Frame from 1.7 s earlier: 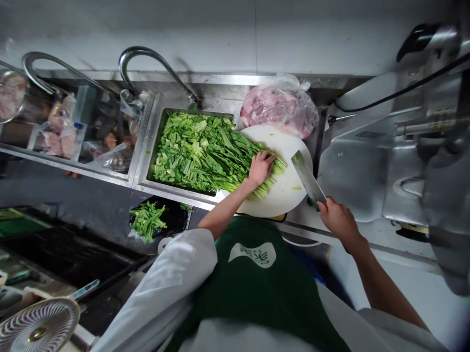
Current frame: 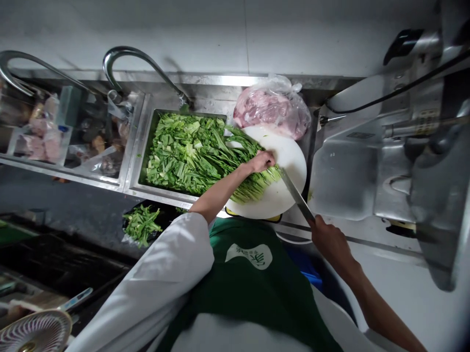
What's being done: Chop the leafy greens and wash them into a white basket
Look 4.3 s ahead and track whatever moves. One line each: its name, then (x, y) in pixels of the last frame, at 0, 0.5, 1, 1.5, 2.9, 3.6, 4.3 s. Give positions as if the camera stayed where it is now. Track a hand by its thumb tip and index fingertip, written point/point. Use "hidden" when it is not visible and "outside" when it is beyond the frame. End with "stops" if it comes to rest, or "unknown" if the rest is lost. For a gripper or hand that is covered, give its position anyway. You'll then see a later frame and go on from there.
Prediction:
steel cleaver with black handle: (296, 196) (291, 190) (289, 197) (300, 199) (280, 171) (290, 170) (281, 171)
bunch of long-stemmed leafy greens: (241, 168) (240, 166) (239, 171) (239, 177) (239, 168) (240, 167) (242, 178)
right hand: (309, 222)/(312, 224) (306, 218)/(308, 220) (305, 219)/(306, 221) (307, 225)/(309, 228) (280, 199)/(279, 198) (286, 197)/(286, 197) (284, 197)/(284, 197)

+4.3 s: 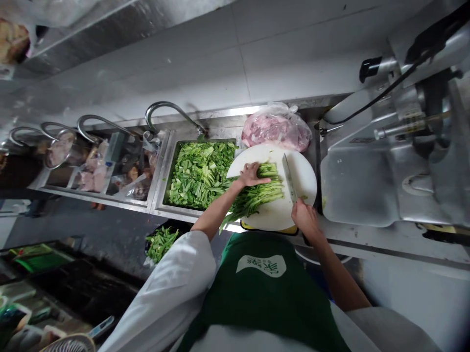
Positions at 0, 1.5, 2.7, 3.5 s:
steel cleaver with black handle: (289, 181) (261, 178) (255, 182) (243, 188)
bunch of long-stemmed leafy greens: (253, 191) (255, 186) (262, 184) (264, 180)
left hand: (269, 182)/(260, 164) (254, 205)/(250, 174) (248, 205)/(239, 179) (237, 203)/(235, 189)
right hand: (296, 206)/(297, 206) (270, 200)/(273, 200) (266, 207)/(271, 206) (255, 207)/(259, 206)

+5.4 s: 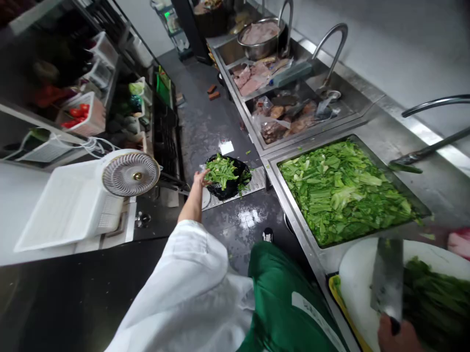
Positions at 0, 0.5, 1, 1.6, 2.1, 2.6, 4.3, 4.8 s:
steel cleaver with black handle: (389, 282) outside outside outside outside outside outside outside
bunch of long-stemmed leafy greens: (437, 303) (437, 303) (437, 303) (460, 330) outside outside outside outside
left hand: (211, 167)/(204, 170) (320, 196)/(313, 196) (303, 200)/(301, 194) (391, 284)/(415, 296) (394, 241)/(395, 236) (463, 335)/(467, 334) outside outside
right hand: (382, 312)/(381, 320) outside outside outside outside outside outside outside

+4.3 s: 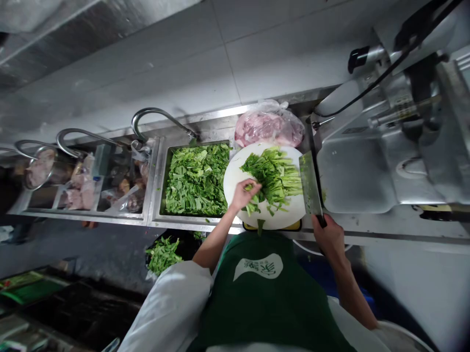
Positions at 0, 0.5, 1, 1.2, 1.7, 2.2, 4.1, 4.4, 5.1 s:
steel cleaver with black handle: (311, 187) (320, 196) (322, 200) (324, 203) (326, 199) (324, 201) hidden hidden (317, 235)
left hand: (263, 188)/(260, 190) (264, 200)/(264, 201) (269, 207)/(265, 213) (273, 209)/(274, 208) (269, 191)/(265, 185) (278, 204)/(282, 200) (121, 285)/(123, 286) (171, 250)/(172, 248) (261, 230)/(264, 227)
right hand: (312, 217)/(314, 219) (318, 227)/(319, 230) (320, 232)/(321, 234) stops

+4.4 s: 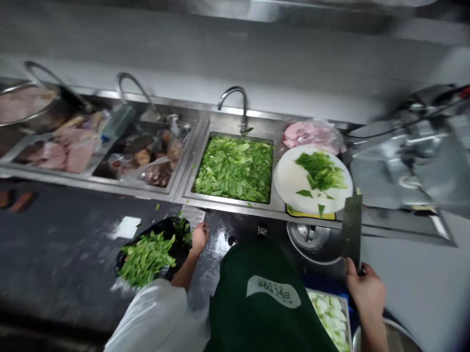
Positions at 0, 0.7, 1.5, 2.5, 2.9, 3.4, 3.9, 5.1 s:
steel cleaver with black handle: hidden (372, 213) (342, 178) (333, 180) (329, 185) (307, 163) (305, 163) hidden
left hand: (208, 229)/(209, 228) (315, 213)/(314, 212) (332, 178)/(330, 167) (286, 187)/(287, 184) (264, 179)/(265, 179) (209, 188)/(206, 189) (227, 197)/(225, 198) (192, 281)/(191, 285)

